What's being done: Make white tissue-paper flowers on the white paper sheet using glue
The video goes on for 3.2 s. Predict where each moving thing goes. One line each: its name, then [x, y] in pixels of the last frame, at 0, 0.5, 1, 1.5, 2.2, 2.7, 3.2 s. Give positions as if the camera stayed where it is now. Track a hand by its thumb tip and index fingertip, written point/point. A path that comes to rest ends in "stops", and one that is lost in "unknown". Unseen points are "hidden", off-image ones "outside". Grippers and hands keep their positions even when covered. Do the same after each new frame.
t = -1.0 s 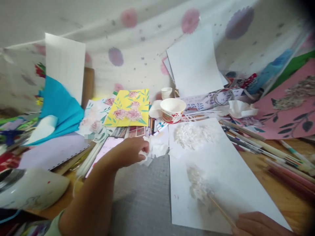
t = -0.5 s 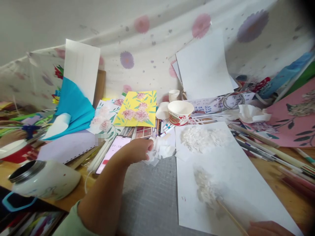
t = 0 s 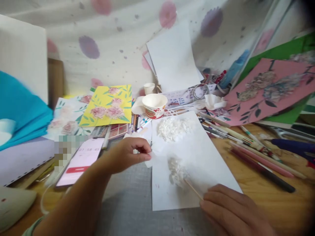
wooden sculpting tool: [202, 199] [212, 205] [221, 201] [204, 197] [216, 205] [217, 198] [228, 200]
white tissue paper square: [149, 161] [185, 178] [185, 180] [181, 172] [186, 181] [185, 179] [187, 175]
left hand: [150, 157]/[147, 158] [181, 172]/[181, 174] [181, 174]/[181, 176] [181, 175]/[184, 173] [176, 173]/[185, 179] [180, 170]/[186, 174] [185, 166]/[186, 169]
right hand: [220, 213]/[205, 211] [227, 215]/[213, 221] [232, 206]/[220, 212] [212, 203]/[202, 211] [229, 210]/[216, 215] [227, 202]/[215, 205] [235, 204]/[224, 207]

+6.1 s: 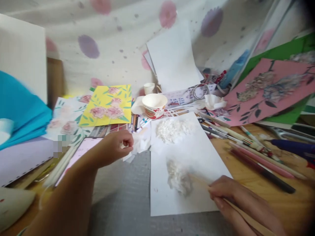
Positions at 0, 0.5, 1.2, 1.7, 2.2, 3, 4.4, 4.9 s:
wooden sculpting tool: hidden [231, 213] [232, 213] [241, 200] [221, 177] [223, 162] hidden hidden
white tissue paper square: [129, 155] [183, 173] [190, 176] [187, 179] [180, 178] [187, 177] hidden hidden
left hand: [131, 147]/[130, 150] [175, 171]/[177, 174] [181, 175]/[189, 176] [178, 174]/[184, 179] [179, 179]/[184, 178] [179, 179]/[180, 188] [136, 193]/[144, 193] [125, 147]/[126, 143]

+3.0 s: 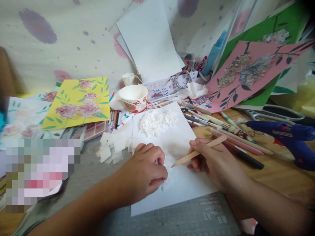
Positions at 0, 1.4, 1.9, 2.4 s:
left hand: [159, 174]/[160, 183] [105, 202]/[118, 198] [102, 148]/[103, 144] [169, 212]/[153, 206]

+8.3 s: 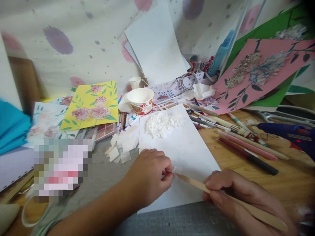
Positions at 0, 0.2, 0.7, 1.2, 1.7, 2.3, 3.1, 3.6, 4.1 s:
wooden sculpting tool: [229, 199] [222, 194] [215, 184] [215, 174] [213, 179] [213, 178] [218, 181] [215, 181] [215, 178]
left hand: [168, 174]/[166, 178] [170, 173]/[168, 177] [156, 162]/[159, 165] [166, 177]/[168, 181] [164, 171]/[173, 169] [161, 171]/[165, 180] [162, 172]/[164, 177] [159, 170]/[163, 173] [163, 175]/[169, 178]
right hand: [210, 188]/[210, 201] [206, 184]/[207, 198] [198, 175]/[200, 192] [203, 163]/[206, 179] [203, 169]/[203, 184] [203, 167]/[203, 184] [207, 170]/[205, 183] [206, 172]/[201, 182] [203, 169]/[201, 181]

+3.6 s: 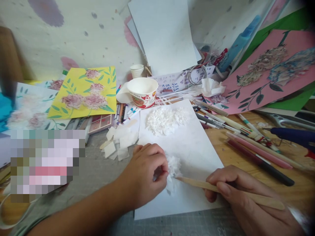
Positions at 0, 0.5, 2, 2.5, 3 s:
wooden sculpting tool: [229, 191] [228, 187] hidden hidden [238, 206]
white tissue paper square: hidden hidden [122, 146] [119, 147] [186, 204]
left hand: [160, 171]/[165, 175] [166, 178]/[173, 183] [119, 149]/[121, 145] [124, 150]/[121, 150] [187, 211]/[176, 189]

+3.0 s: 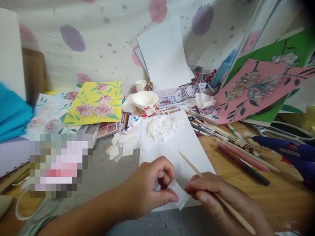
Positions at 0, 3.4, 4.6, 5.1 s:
wooden sculpting tool: [216, 193] hidden [206, 201] [208, 197]
white tissue paper square: hidden hidden [165, 167] [174, 180]
left hand: [179, 201]/[171, 184] [134, 148]/[134, 143] [163, 164]/[160, 166] [170, 176]/[168, 177]

